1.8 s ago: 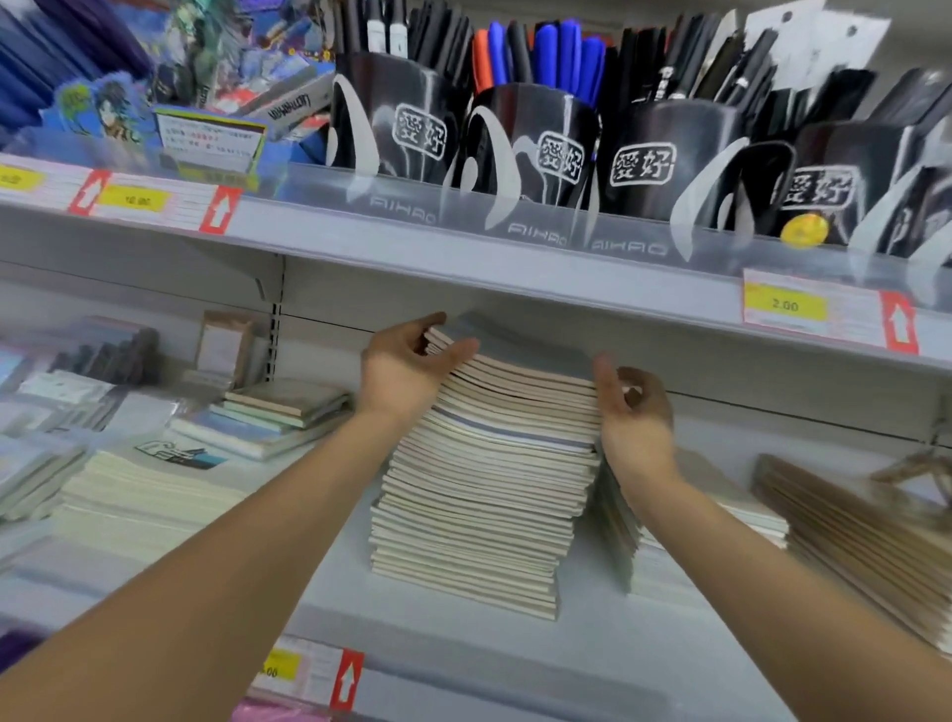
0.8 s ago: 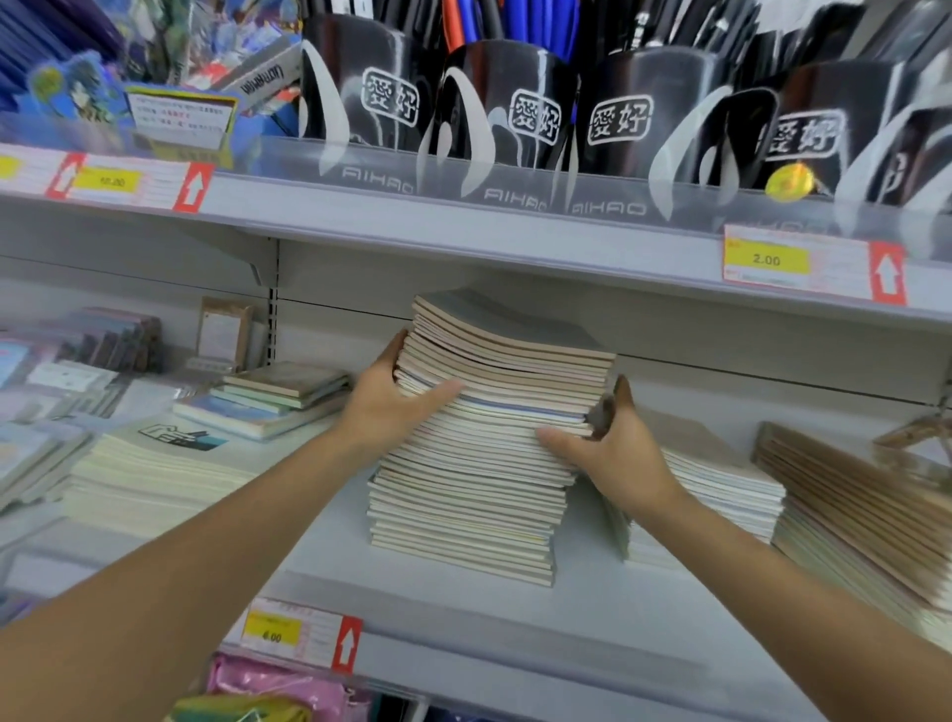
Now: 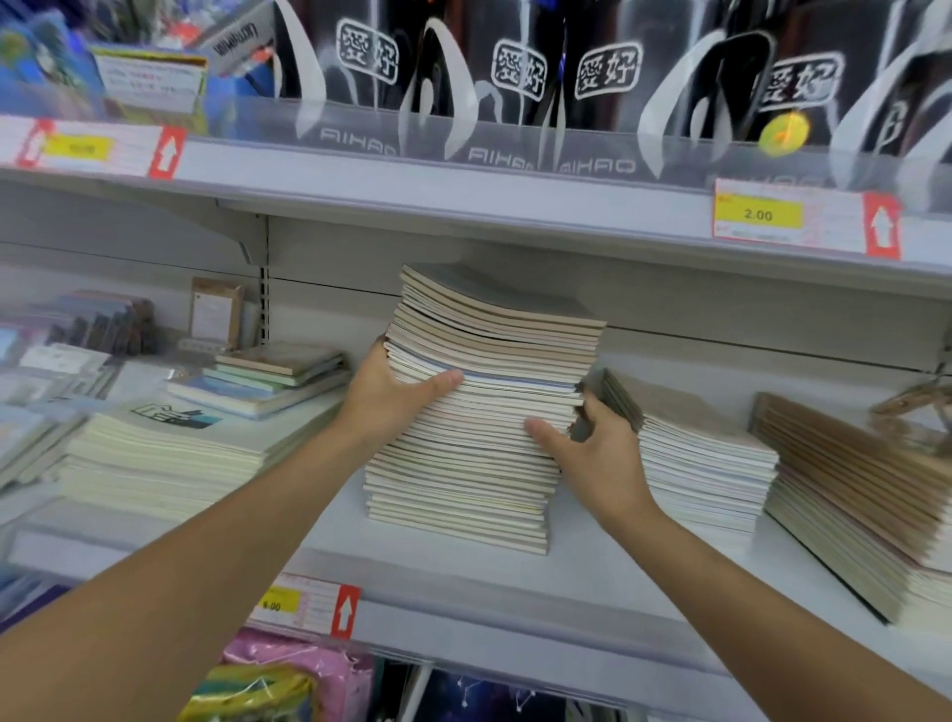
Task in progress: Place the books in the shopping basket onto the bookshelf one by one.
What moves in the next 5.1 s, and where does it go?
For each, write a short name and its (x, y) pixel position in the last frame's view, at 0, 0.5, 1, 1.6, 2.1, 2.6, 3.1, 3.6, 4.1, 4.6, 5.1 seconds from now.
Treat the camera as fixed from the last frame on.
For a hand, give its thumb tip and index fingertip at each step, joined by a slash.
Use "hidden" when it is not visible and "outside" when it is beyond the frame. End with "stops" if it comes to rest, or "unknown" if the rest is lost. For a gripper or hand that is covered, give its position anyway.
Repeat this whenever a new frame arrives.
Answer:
left hand: (458, 378)/(428, 339) (451, 396)/(434, 360) (443, 450)/(414, 404) (436, 495)/(417, 452) (437, 512)/(414, 438) (427, 513)/(402, 463) (408, 522)/(397, 449) (410, 518)/(392, 445) (423, 465)/(423, 372) (441, 493)/(466, 419) (546, 493)/(579, 432)
right hand: (525, 422)/(556, 389) (524, 437)/(554, 394) (495, 469)/(545, 418) (496, 495)/(524, 460) (481, 513)/(536, 453) (495, 530)/(547, 529) (512, 555)/(536, 534) (522, 543)/(536, 545) (574, 487)/(566, 439) (523, 495)/(521, 414) (738, 471)/(740, 409)

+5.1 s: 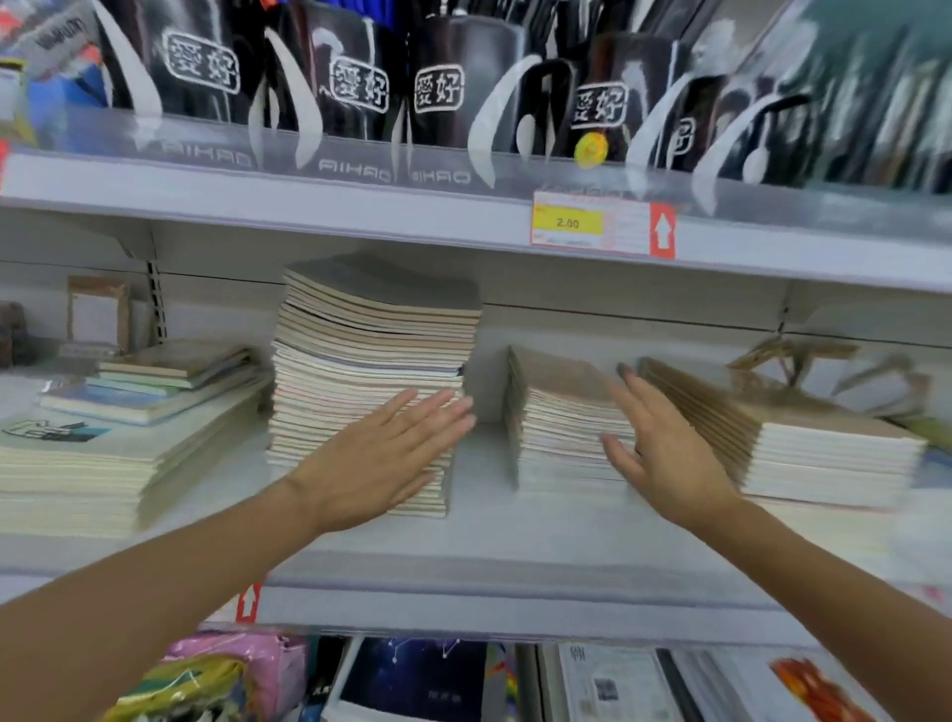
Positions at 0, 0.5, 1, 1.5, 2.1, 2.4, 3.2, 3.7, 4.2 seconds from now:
left hand: (436, 469)/(464, 411) (557, 404)/(512, 346) (568, 421)/(514, 366) (557, 477)/(530, 410) (564, 487)/(503, 394) (535, 493)/(569, 441) (547, 477)/(571, 414) (520, 375)/(505, 372) (523, 377)/(525, 397)
right hand: (600, 433)/(604, 379) (592, 436)/(632, 381) (583, 437)/(625, 388) (588, 474)/(594, 453) (590, 486)/(614, 440) (629, 493)/(600, 450) (619, 478)/(610, 421) (660, 400)/(636, 402) (649, 382)/(615, 403)

